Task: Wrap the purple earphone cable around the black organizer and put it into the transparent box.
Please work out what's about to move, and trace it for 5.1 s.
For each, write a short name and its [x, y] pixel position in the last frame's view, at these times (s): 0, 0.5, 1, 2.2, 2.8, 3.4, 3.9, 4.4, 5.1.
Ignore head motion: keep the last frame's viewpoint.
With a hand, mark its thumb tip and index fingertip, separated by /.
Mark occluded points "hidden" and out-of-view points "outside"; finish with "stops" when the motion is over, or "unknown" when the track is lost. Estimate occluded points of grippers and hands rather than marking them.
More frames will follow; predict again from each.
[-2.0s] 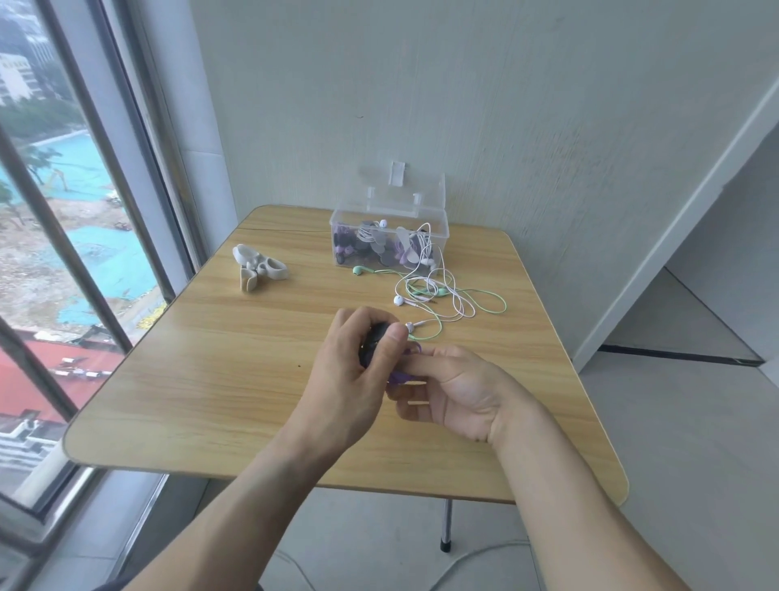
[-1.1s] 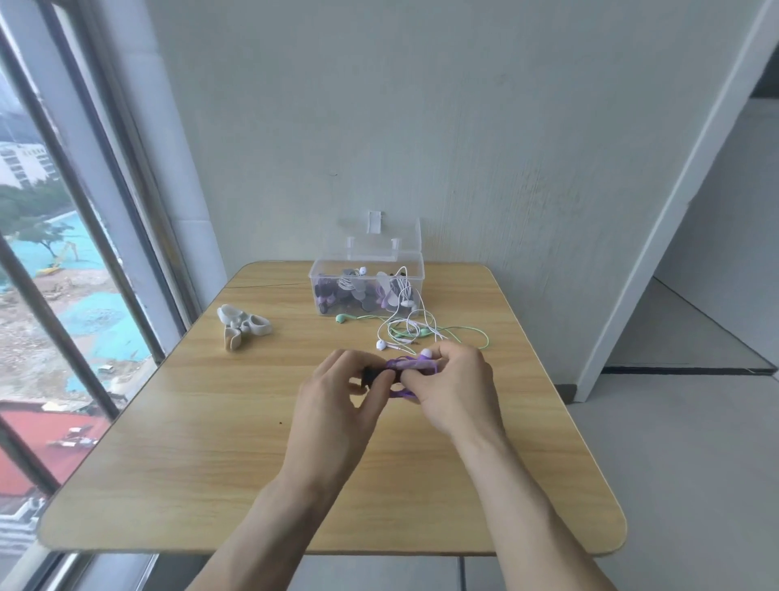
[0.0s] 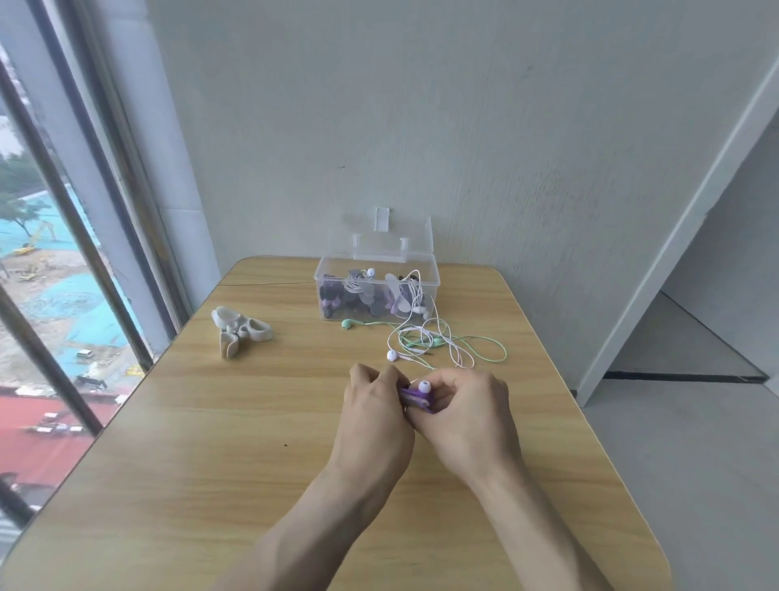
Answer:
purple earphones on black organizer: [414, 397] [412, 402] [392, 427] [381, 395] [375, 385] [368, 385] [366, 375] [359, 374] [366, 371]
left hand: [394, 398]/[411, 381] [386, 401]/[403, 385] [387, 418]/[399, 431] [366, 379]/[379, 405] [358, 369]/[376, 384] [348, 366]/[361, 398] [345, 352]/[360, 380] [347, 354]/[346, 388] [344, 342]/[377, 351]
right hand: [404, 402]/[408, 402] [401, 411]/[413, 393] [398, 427]/[391, 411] [391, 385]/[392, 364] [385, 385]/[388, 354] [379, 383]/[389, 364] [377, 373]/[389, 357] [374, 374]/[362, 358] [385, 352]/[378, 350]

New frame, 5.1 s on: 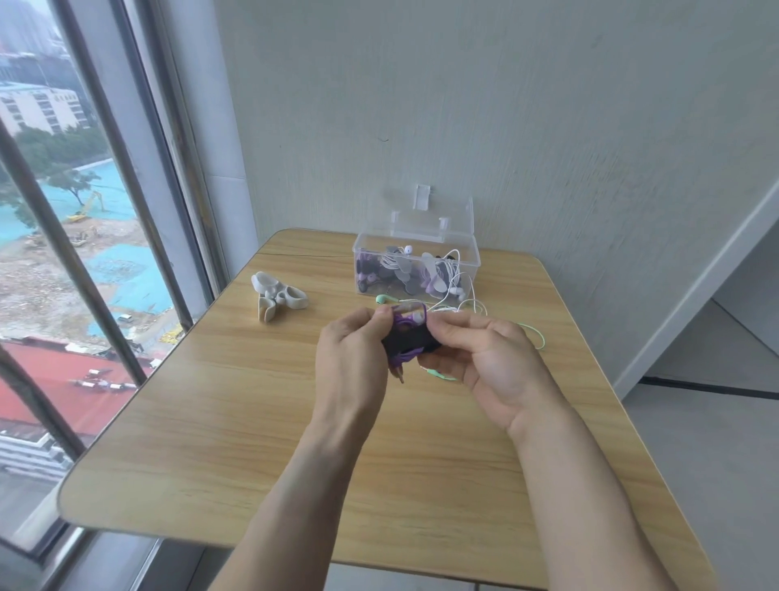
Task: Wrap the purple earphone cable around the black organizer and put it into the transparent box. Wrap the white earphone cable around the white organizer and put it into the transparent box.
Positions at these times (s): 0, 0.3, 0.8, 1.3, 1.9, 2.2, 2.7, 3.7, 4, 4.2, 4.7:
purple earphones on black organizer: [409, 339] [416, 345] [393, 356] [390, 384] [407, 291] [420, 217] [426, 268] [437, 277] stops
white earphones: [463, 306] [463, 306] [463, 306] [463, 306] [463, 306] [463, 306] [463, 306] [434, 314] [454, 321] [485, 293] [478, 283]
left hand: [386, 310]/[418, 322] [394, 328]/[416, 343] [380, 342]/[397, 349] [374, 360]/[377, 385] [359, 321]/[374, 340] [377, 320]/[389, 339] [384, 319]/[392, 341] [418, 358]/[421, 343] [443, 351]/[442, 351] [420, 319]/[422, 332] [340, 297]/[362, 307]
right hand: [425, 324]/[417, 323] [438, 315]/[436, 313] [421, 322]/[410, 315] [406, 366]/[383, 345] [434, 283]/[430, 272] [439, 214]/[443, 217] [408, 252]/[429, 258] [439, 378]/[443, 384] [443, 344]/[444, 355] [495, 317]/[494, 324] [549, 320]/[555, 327]

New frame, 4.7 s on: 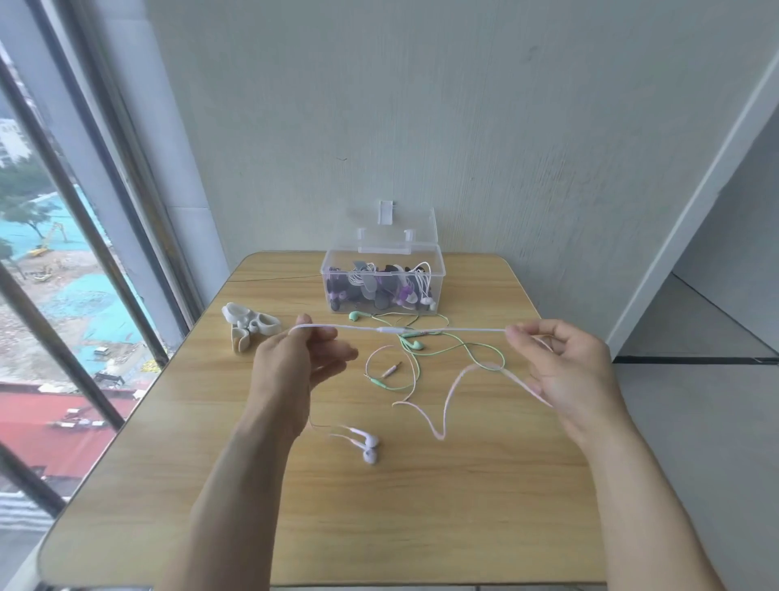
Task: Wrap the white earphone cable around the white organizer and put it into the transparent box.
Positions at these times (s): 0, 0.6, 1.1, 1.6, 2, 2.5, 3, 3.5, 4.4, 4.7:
white earphones: [402, 331] [407, 399] [414, 442] [409, 415] [406, 421] [398, 438] [404, 453] [415, 460] [401, 465] [398, 467]
left hand: [308, 324]/[330, 332] [321, 369]/[330, 359] [425, 436]/[422, 463] [398, 356]/[409, 356] [390, 372]/[401, 388] [399, 338]/[415, 339] [367, 330]/[371, 319] [344, 327]/[337, 312] [344, 321]/[365, 298] [358, 355]/[380, 337]
right hand: [507, 326]/[514, 332] [561, 332]/[578, 325] [417, 392]/[408, 369] [409, 347]/[403, 359] [431, 345]/[443, 382] [407, 371]/[400, 405] [418, 370]/[409, 394] [427, 416]/[429, 410] [365, 372]/[365, 399] [369, 394]/[374, 417]

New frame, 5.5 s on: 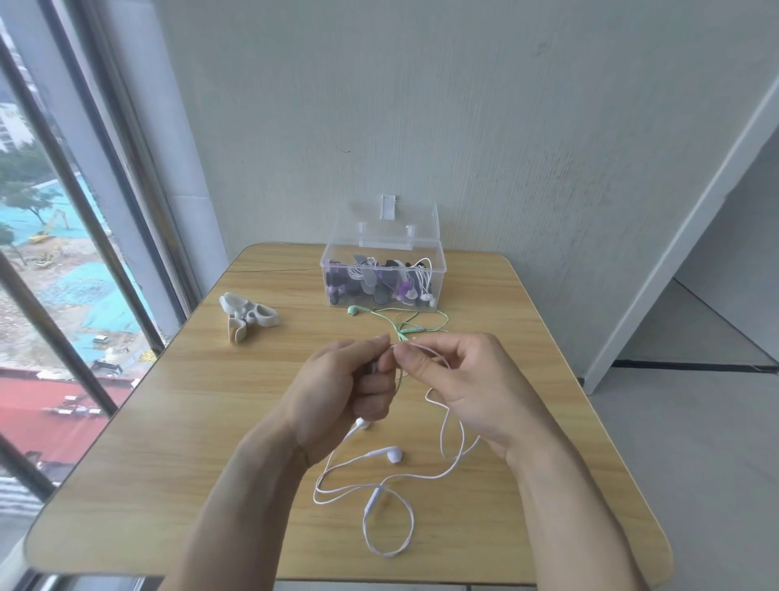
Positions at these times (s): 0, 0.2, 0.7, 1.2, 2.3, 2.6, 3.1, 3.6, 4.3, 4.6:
white earphones: [408, 463] [405, 463] [399, 465] [402, 468] [402, 469] [423, 428] [450, 414] [408, 427] [406, 414] [389, 426]
left hand: [390, 338]/[377, 369] [381, 350]/[372, 378] [389, 345]/[419, 339] [383, 353]/[390, 352] [370, 375]/[373, 408] [320, 322]/[314, 331] [272, 318]/[278, 313] [359, 364]/[353, 382] [335, 312]/[345, 326] [353, 318]/[375, 315]
right hand: [395, 345]/[386, 364] [388, 347]/[387, 365] [404, 350]/[394, 366] [413, 344]/[401, 365] [384, 371]/[399, 400] [443, 327]/[452, 342] [497, 355]/[500, 319] [375, 368]/[359, 343] [385, 356]/[380, 382] [364, 395]/[364, 424]

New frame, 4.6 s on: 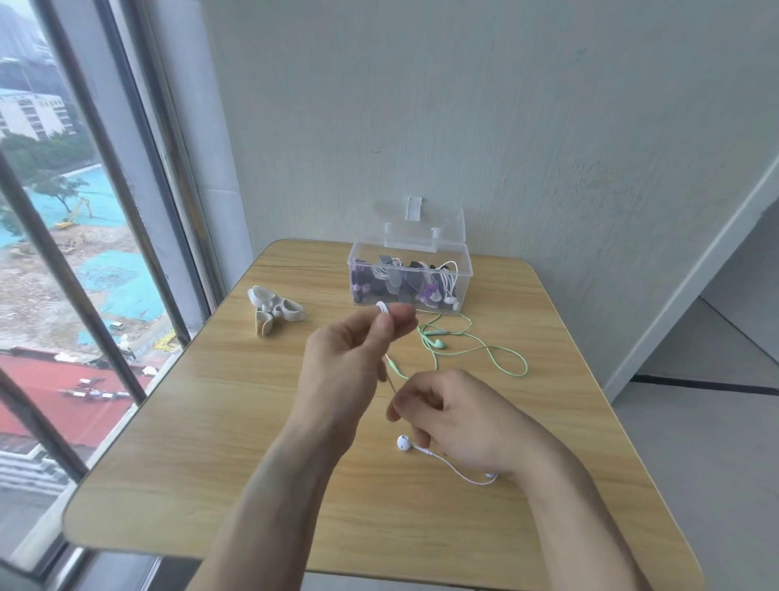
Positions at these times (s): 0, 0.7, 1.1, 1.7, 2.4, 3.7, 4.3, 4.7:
white earphones: [420, 426] [479, 419] [462, 419] [414, 438] [443, 424] [489, 413] [438, 383] [453, 417]
left hand: [388, 316]/[410, 315] [445, 390]/[443, 420] [391, 319]/[418, 324] [359, 314]/[378, 299] [435, 364]/[416, 386] [438, 369]/[428, 430] [368, 307]/[388, 313] [425, 361]/[432, 388]
right hand: [395, 394]/[393, 423] [458, 367]/[459, 385] [457, 360]/[459, 396] [420, 448]/[414, 469] [459, 344]/[456, 373] [468, 399]/[471, 400] [451, 400]/[452, 420] [430, 428]/[440, 432]

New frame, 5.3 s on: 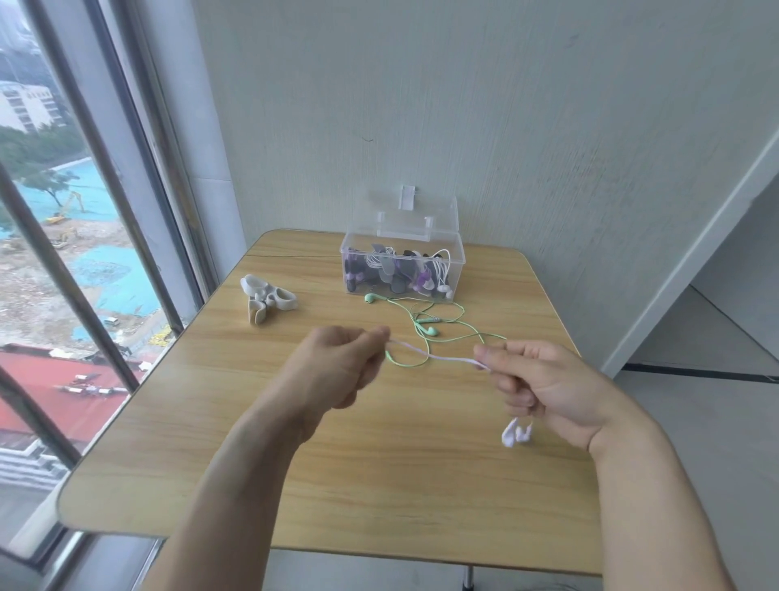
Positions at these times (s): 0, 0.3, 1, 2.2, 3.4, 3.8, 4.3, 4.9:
white earphones: [444, 358] [434, 333] [422, 339] [434, 392] [396, 361] [363, 329] [408, 368] [393, 374]
left hand: [388, 327]/[370, 368] [334, 306]/[333, 339] [412, 325]/[386, 371] [430, 391]/[400, 424] [392, 312]/[352, 348] [350, 300]/[376, 300] [396, 321]/[394, 388] [388, 312]/[401, 363]
right hand: [473, 356]/[474, 372] [500, 326]/[500, 336] [441, 327]/[428, 354] [432, 369]/[448, 400] [408, 337]/[403, 371] [377, 370]/[374, 389] [394, 359]/[399, 392] [383, 333]/[372, 349]

